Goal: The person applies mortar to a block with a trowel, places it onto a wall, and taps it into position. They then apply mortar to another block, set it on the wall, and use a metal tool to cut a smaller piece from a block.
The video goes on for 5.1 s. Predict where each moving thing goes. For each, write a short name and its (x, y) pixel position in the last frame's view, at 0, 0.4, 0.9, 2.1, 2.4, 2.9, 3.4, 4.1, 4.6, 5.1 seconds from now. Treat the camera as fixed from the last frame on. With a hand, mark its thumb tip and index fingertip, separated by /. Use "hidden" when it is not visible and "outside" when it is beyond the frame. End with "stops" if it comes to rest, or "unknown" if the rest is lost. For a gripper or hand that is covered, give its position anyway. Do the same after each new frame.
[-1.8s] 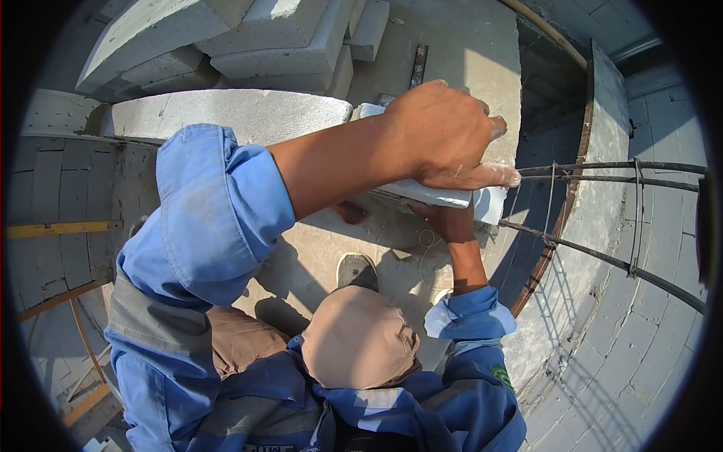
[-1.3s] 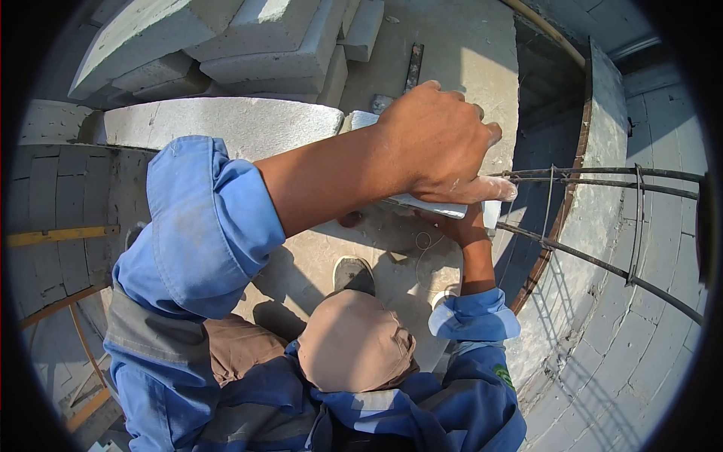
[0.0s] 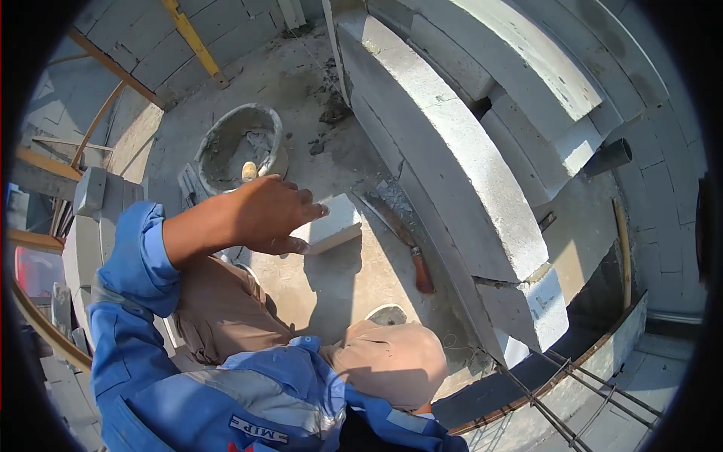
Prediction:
white cut aerated concrete block: (332, 224) (295, 216) (301, 228) (536, 384) (534, 368) (536, 381) (544, 376) (544, 372) stops
left hand: (297, 248)/(323, 210) (226, 231)/(235, 203) (278, 265)/(283, 216) (328, 264)/(346, 238) (440, 359)/(490, 324) (528, 353)/(575, 360) (522, 362)/(575, 349) (527, 363)/(575, 346) (525, 371)/(577, 353) (527, 380)/(573, 353)
right hand: (417, 325)/(434, 315) (334, 234)/(336, 187) (322, 253)/(334, 207) (522, 394)/(572, 373) (526, 369)/(570, 347) (526, 373)/(568, 351) (487, 374)/(494, 374) (502, 362)/(515, 364) stops

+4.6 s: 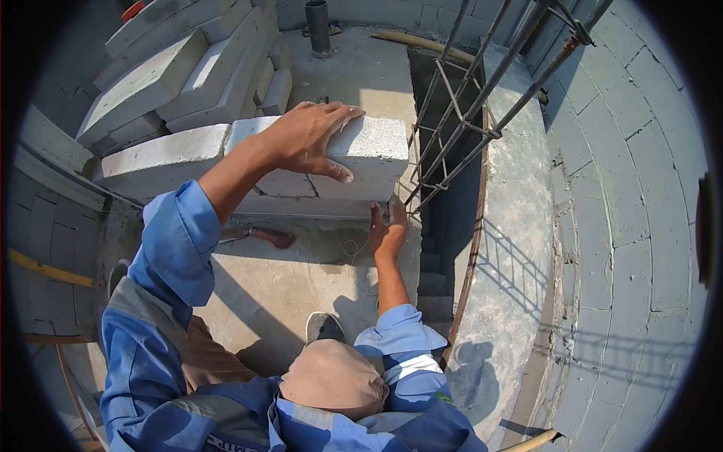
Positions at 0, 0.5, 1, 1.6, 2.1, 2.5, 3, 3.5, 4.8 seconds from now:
white cut aerated concrete block: (361, 155) (359, 158) (365, 161) (361, 160) (362, 157) (357, 158) (357, 151) (357, 151) (89, 333)
left hand: (338, 177)/(356, 109) (351, 179)/(361, 115) (345, 177)/(363, 121) (353, 178)/(367, 120) (353, 172)/(366, 111) (369, 141)/(360, 97) (286, 99)/(291, 75) (194, 252)/(199, 205) (106, 400)/(91, 345)
right hand: (375, 205)/(388, 192) (376, 206)/(389, 195) (373, 204)/(390, 196) (371, 205)/(389, 193) (374, 203)/(388, 197) (375, 205)/(390, 194) (390, 214)/(396, 210) (343, 180)/(352, 111) (102, 345)/(74, 337)

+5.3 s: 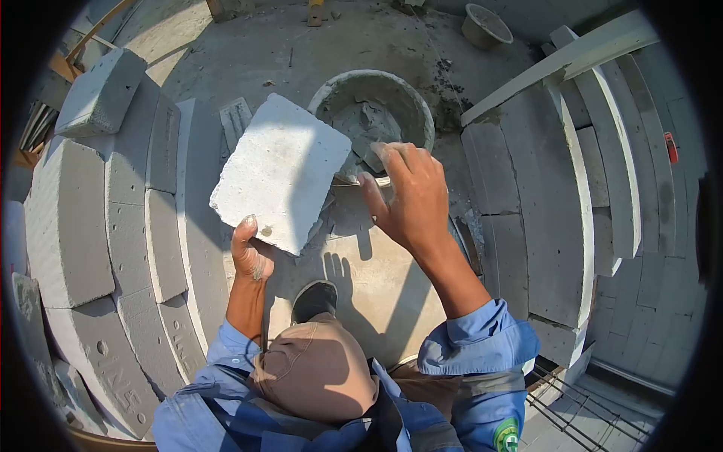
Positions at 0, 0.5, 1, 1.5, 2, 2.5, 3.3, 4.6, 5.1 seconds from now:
white cut aerated concrete block: (280, 172) (273, 198) (279, 196) (281, 192) (293, 185) (304, 193) (308, 204) (289, 186) (295, 183)
mortar trowel with wooden handle: (371, 149) (411, 128) (389, 143) (373, 132) (414, 131) (393, 178) (383, 188) (374, 128) (410, 131)
left hand: (249, 223)/(256, 192) (228, 249)/(230, 205) (246, 242)/(236, 196) (250, 236)/(239, 190) (268, 240)/(243, 185) (302, 247)/(261, 197) (312, 249)/(269, 190) (280, 245)/(236, 186) (287, 240)/(245, 180)
right hand: (365, 190)/(377, 160) (429, 153)/(431, 135) (394, 140)/(392, 153) (365, 124)/(366, 132) (408, 186)/(419, 167) (416, 253)/(415, 213) (420, 270)/(413, 226) (370, 122)/(370, 130) (404, 197)/(413, 171)

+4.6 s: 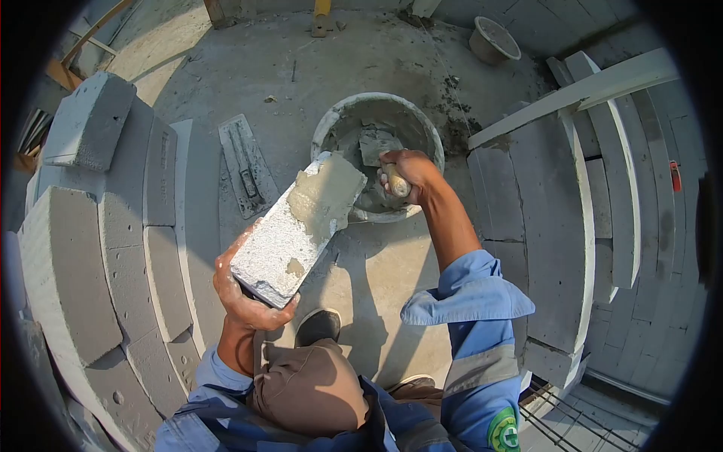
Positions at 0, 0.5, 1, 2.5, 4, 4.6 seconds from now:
white cut aerated concrete block: (298, 229) (303, 232) (302, 235) (317, 226) (301, 212) (345, 187)
mortar trowel with wooden handle: (383, 158) (425, 172) (374, 243) (446, 250) (445, 208) (459, 214)
left hand: (292, 295)/(243, 235) (300, 292)/(253, 232) (318, 279)/(270, 222) (328, 273)/(279, 212) (220, 244)/(251, 199) (252, 223)/(295, 180)
right hand: (381, 154)/(380, 161) (417, 245)/(426, 214) (387, 316)/(394, 293) (440, 323)/(453, 291) (432, 273)/(447, 245) (457, 273)/(473, 250)

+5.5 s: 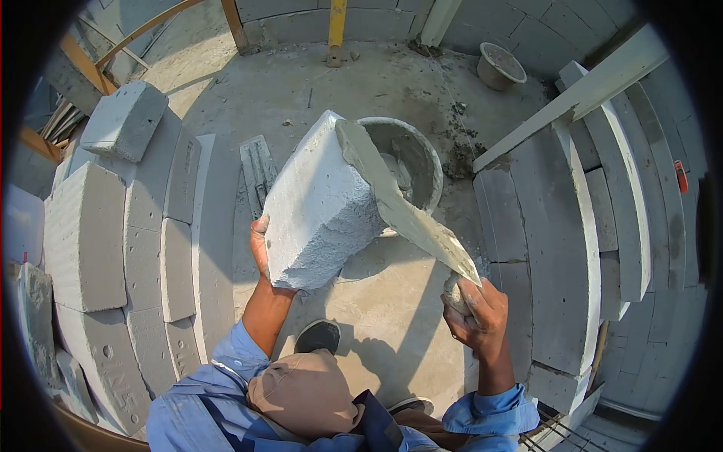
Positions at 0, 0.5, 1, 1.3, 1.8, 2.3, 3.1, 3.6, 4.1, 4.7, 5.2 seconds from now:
white cut aerated concrete block: (322, 203) (326, 218) (336, 229) (341, 230) (331, 217) (314, 205) (297, 206) (311, 212) (322, 221) (314, 187) (294, 202)
mortar trowel with wooden handle: (429, 237) (422, 173) (429, 158) (422, 169) (431, 226) (423, 213) (389, 201) (405, 170) (438, 178) (371, 252) (432, 183)
left hand: (260, 220)/(296, 192) (249, 234)/(289, 202) (260, 237)/(299, 205) (270, 234)/(309, 207) (265, 224)/(301, 204) (245, 223)/(279, 197) (233, 231)/(262, 198) (248, 233)/(281, 205) (253, 239)/(289, 206) (259, 242)/(287, 212) (240, 222)/(260, 189)
right hand: (447, 303)/(455, 277) (429, 252)/(436, 215) (438, 246)/(446, 208) (432, 253)/(436, 219) (440, 295)/(445, 265) (418, 281)/(430, 255) (416, 257)/(420, 234) (413, 240)/(422, 210) (432, 245)/(446, 217) (439, 275)/(432, 251) (446, 258)/(453, 224)

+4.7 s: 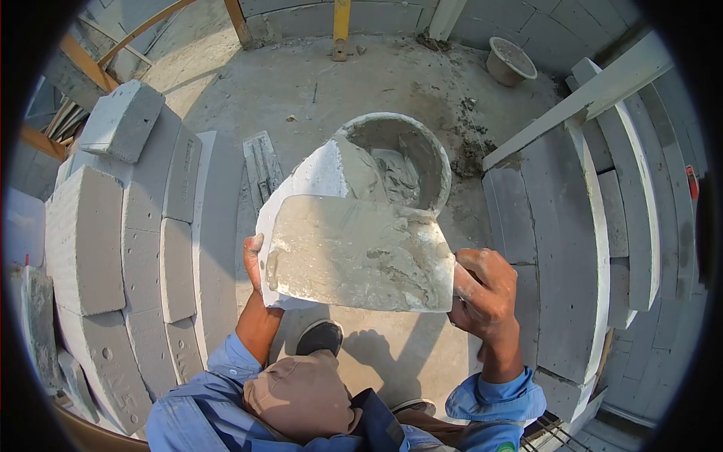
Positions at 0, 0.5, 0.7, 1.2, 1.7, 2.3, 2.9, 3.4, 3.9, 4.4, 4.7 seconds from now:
white cut aerated concrete block: (316, 186) (294, 202) (289, 177) (300, 185) (290, 203) (317, 219) (312, 213) (283, 212) (472, 269) outside outside
mortar trowel with wooden handle: (373, 258) (439, 184) (414, 196) (397, 191) (427, 189) (387, 175) (399, 259) (407, 186) hidden hidden hidden
left hand: (259, 244)/(288, 211) (238, 224)/(260, 189) (248, 207)/(260, 174) (257, 219)/(264, 189) (227, 228)/(248, 193) (249, 228)/(281, 203) (257, 226)/(285, 211) (226, 234)/(256, 202) (340, 275)/(396, 233) unknown
right hand: (445, 282)/(437, 259) (453, 264)/(460, 228) (418, 272)/(431, 242) (379, 255)/(400, 224) (412, 260)/(430, 234) (404, 243)/(412, 212) (420, 303)/(424, 283) (428, 240)/(433, 213) (433, 342)/(431, 346) outside outside

